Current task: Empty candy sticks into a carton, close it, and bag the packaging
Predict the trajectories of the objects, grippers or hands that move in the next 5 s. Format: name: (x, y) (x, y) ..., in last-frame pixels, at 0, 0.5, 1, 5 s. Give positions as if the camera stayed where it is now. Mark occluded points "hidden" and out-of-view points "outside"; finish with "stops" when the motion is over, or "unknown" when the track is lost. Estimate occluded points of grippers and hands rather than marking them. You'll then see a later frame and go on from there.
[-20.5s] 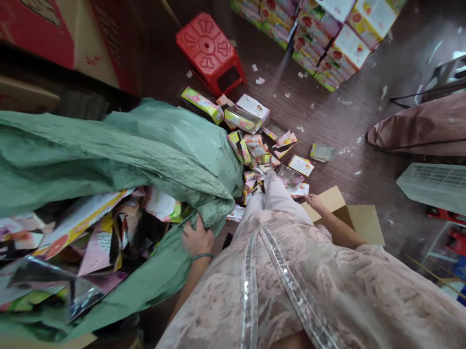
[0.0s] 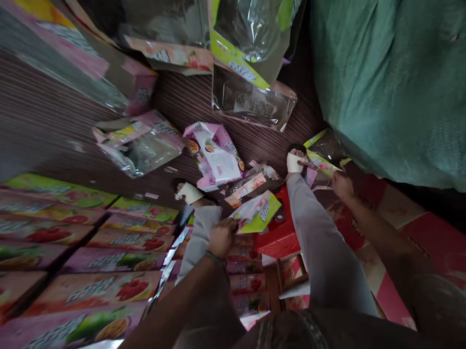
empty green candy box with clear window: (328, 153) (321, 144) (313, 134) (313, 134)
empty peach candy box with clear window: (253, 100) (253, 100) (253, 100) (236, 95)

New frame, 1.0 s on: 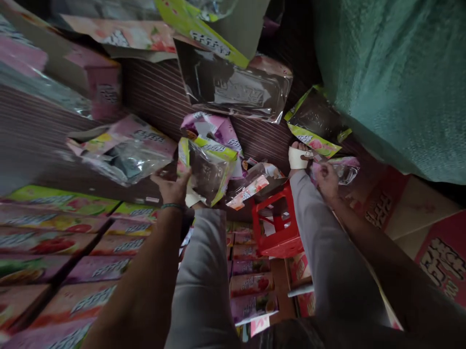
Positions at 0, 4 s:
empty peach candy box with clear window: (237, 85) (214, 82)

